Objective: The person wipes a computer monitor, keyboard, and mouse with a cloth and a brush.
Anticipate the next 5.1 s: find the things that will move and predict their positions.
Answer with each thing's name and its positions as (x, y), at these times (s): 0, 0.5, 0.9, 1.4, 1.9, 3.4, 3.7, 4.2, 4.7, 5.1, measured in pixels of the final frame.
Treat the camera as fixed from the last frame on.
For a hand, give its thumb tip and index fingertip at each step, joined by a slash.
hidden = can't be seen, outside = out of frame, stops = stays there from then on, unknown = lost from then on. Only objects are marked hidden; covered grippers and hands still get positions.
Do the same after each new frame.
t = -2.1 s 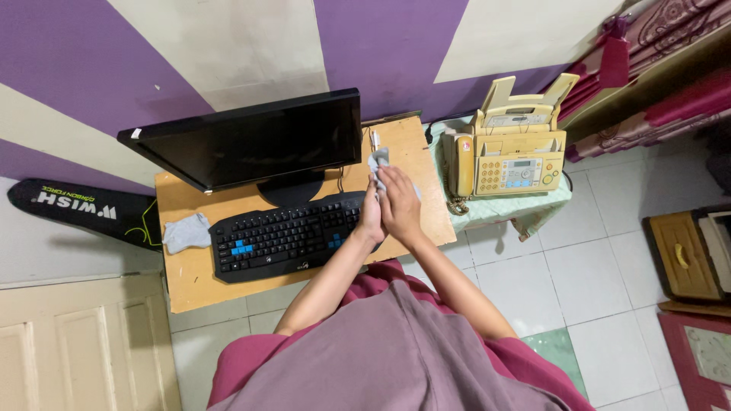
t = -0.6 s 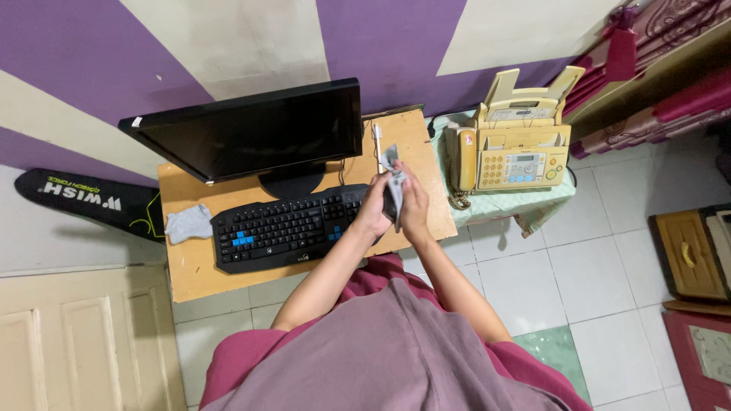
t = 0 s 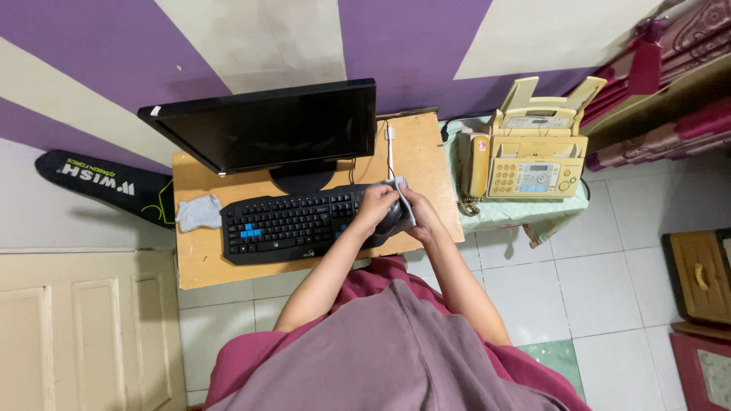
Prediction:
black wired mouse: (388, 218) (389, 232) (381, 229) (390, 223) (388, 222) (390, 215) (379, 228) (400, 209) (387, 221) (381, 225)
light grey cloth: (403, 198) (404, 182) (414, 181) (408, 189) (404, 188) (413, 187) (434, 165) (419, 174) (419, 179) (437, 168)
left hand: (398, 191)/(398, 198) (403, 210)/(404, 216) (395, 196)/(399, 205) (408, 194)/(409, 197) (404, 195)/(404, 195) (409, 192)/(404, 194) (395, 207)/(392, 210) (417, 180)/(415, 178) (412, 196)/(410, 201) (402, 207)/(400, 207)
right hand: (404, 185)/(390, 189) (419, 168)/(408, 169) (431, 164)/(424, 163) (416, 179)/(407, 181) (411, 181)/(402, 182) (419, 174)/(412, 176) (447, 152)/(438, 149) (428, 163)/(421, 165) (432, 164)/(423, 167) (452, 153)/(442, 150)

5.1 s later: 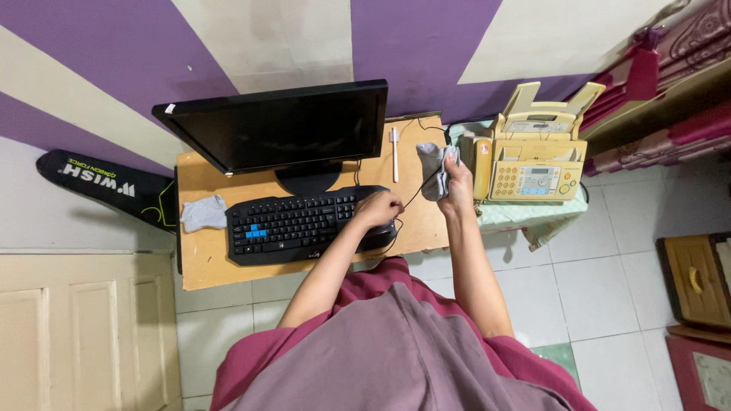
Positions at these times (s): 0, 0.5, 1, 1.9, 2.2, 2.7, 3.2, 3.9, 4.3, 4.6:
black wired mouse: (380, 227) (401, 210) (380, 228) (407, 205) (395, 213) (392, 218) (404, 206) stops
light grey cloth: (435, 170) (422, 176) (447, 161) (430, 173) (428, 171) (440, 163) (427, 173) (431, 166) (429, 172) (425, 179)
left hand: (401, 209)/(399, 209) (421, 178)/(418, 185) (401, 210)/(398, 214) (427, 175)/(425, 179) (418, 187)/(417, 192) (415, 194)/(416, 196) (427, 180)/(424, 185) (428, 181)/(432, 182) (425, 181)/(425, 182) (418, 165)/(421, 162)
right hand: (451, 154)/(441, 152) (430, 165)/(422, 172) (462, 145)/(453, 145) (438, 162)/(430, 163) (440, 157)/(431, 158) (455, 149)/(446, 146) (435, 163)/(428, 169) (443, 155)/(435, 159) (439, 161)/(430, 163) (428, 165)/(419, 168)

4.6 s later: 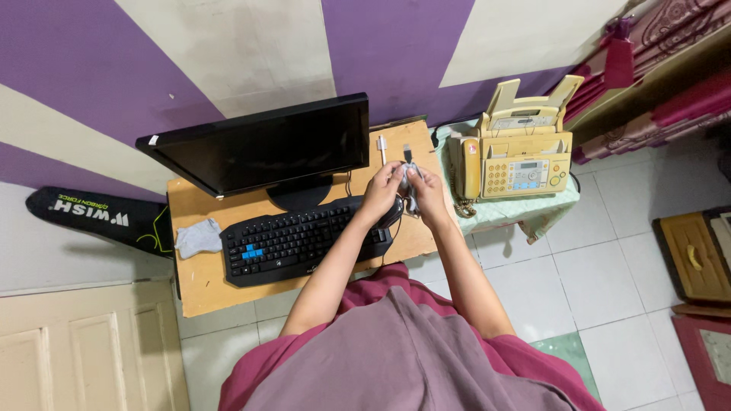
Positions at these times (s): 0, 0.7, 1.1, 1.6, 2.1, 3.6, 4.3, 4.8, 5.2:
black wired mouse: (392, 213) (388, 220) (386, 227) (386, 227) (377, 227) (380, 217) (380, 213) (367, 187) (375, 196)
light grey cloth: (409, 184) (416, 157) (397, 180) (399, 177) (418, 182) (407, 171) stops
left hand: (402, 170)/(404, 167) (399, 183)/(405, 190) (403, 195)/(405, 202) (400, 192)/(403, 202) (387, 194)/(392, 201) (387, 185)/(391, 194) (393, 180)/(402, 180) (371, 161)/(367, 140) (383, 185)/(378, 157)
right hand: (411, 169)/(402, 173) (422, 166)/(413, 168) (404, 191)/(402, 179) (407, 185)/(402, 172) (423, 175)/(422, 170) (393, 185)/(390, 178) (399, 180)/(393, 168) (387, 201)/(382, 198) (397, 187)/(390, 185)

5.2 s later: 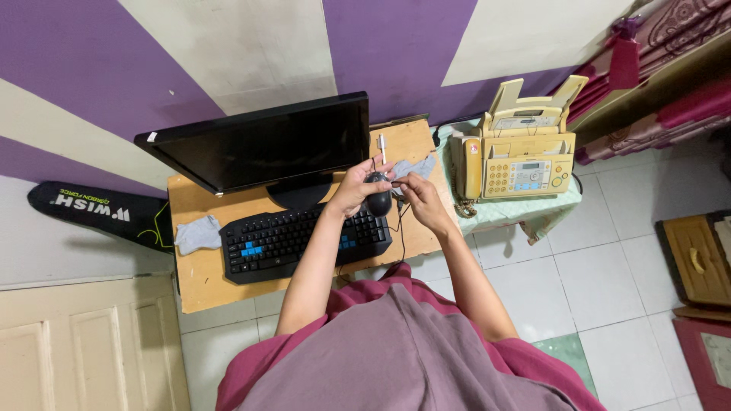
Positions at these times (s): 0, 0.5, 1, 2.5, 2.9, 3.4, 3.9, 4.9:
black wired mouse: (378, 195) (377, 218) (378, 207) (375, 222) (370, 195) (374, 208) (381, 220) (368, 203)
left hand: (387, 184)/(381, 155) (391, 207)/(405, 185) (380, 195)/(400, 171) (377, 212)/(405, 192) (365, 181)/(386, 156) (380, 199)/(398, 177) (386, 209)/(408, 197) (367, 197)/(387, 170)
right hand: (400, 186)/(393, 184) (404, 179)/(400, 173) (398, 184)/(388, 184) (403, 178)/(402, 180) (394, 201)/(385, 196) (405, 200)/(401, 202) (403, 182)/(405, 182) (404, 202)/(400, 201)

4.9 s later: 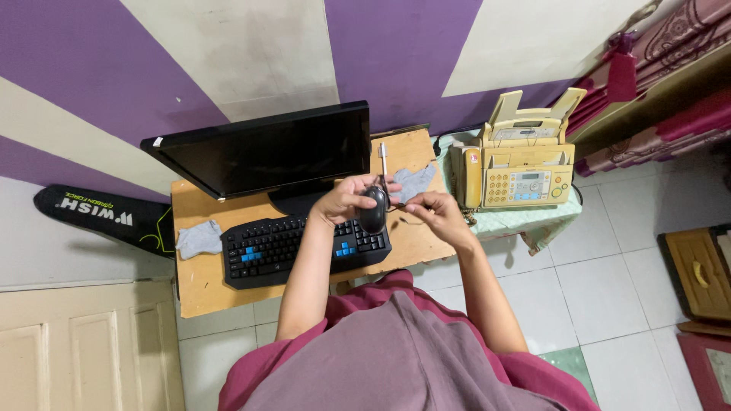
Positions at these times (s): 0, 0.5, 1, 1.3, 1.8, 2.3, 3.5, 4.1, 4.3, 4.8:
black wired mouse: (373, 209) (380, 227) (380, 207) (371, 193) (381, 221) (380, 218) (387, 216) (389, 210) (392, 208) (400, 206)
left hand: (373, 202)/(392, 176) (373, 220)/(408, 205) (360, 194)/(400, 170) (356, 172)/(382, 157) (369, 179)/(409, 195) (348, 171)/(408, 187) (383, 203)/(406, 191) (389, 194)/(403, 186) (389, 193)/(403, 184) (403, 201)/(407, 190)
right hand: (408, 209)/(404, 208) (407, 192)/(404, 193) (402, 201)/(393, 197) (397, 220)/(389, 212) (410, 184)/(408, 187) (406, 184)/(404, 183) (404, 197)/(412, 168) (405, 193)/(408, 175) (406, 191)/(412, 178) (412, 185)/(418, 182)

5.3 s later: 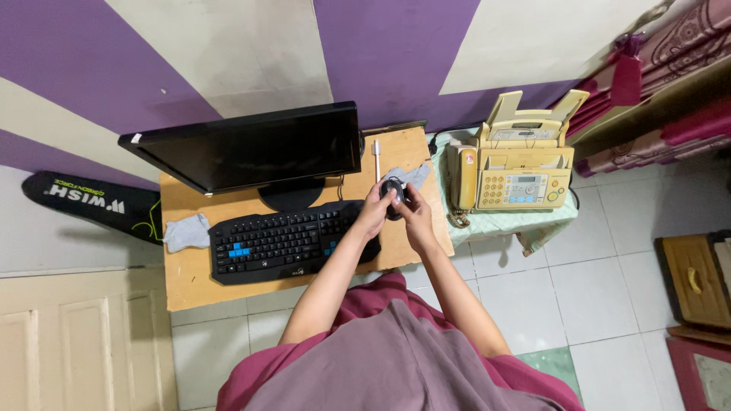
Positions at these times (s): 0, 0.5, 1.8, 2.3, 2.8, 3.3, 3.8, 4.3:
black wired mouse: (392, 198) (375, 191) (356, 173) (353, 171) stops
light grey cloth: (411, 177) (411, 177) (411, 177) (418, 161) (421, 189) (420, 178) (407, 160) (386, 135)
white toothbrush: (377, 162) (377, 162) (377, 162) (377, 162) (377, 162) (391, 150) (376, 167) (367, 179)
left hand: (394, 190)/(392, 180) (377, 193)/(368, 181) (360, 177)/(353, 171) (356, 179)/(343, 175) (388, 190)/(388, 172) (397, 170)/(395, 168) (386, 180)/(381, 175) (376, 187)/(372, 189)
right hand: (398, 200)/(408, 184) (381, 199)/(387, 180) (382, 181)/(376, 160) (396, 174)/(397, 152) (415, 206)/(415, 186) (415, 195)/(410, 173) (402, 175)/(394, 153) (379, 157)/(371, 134)

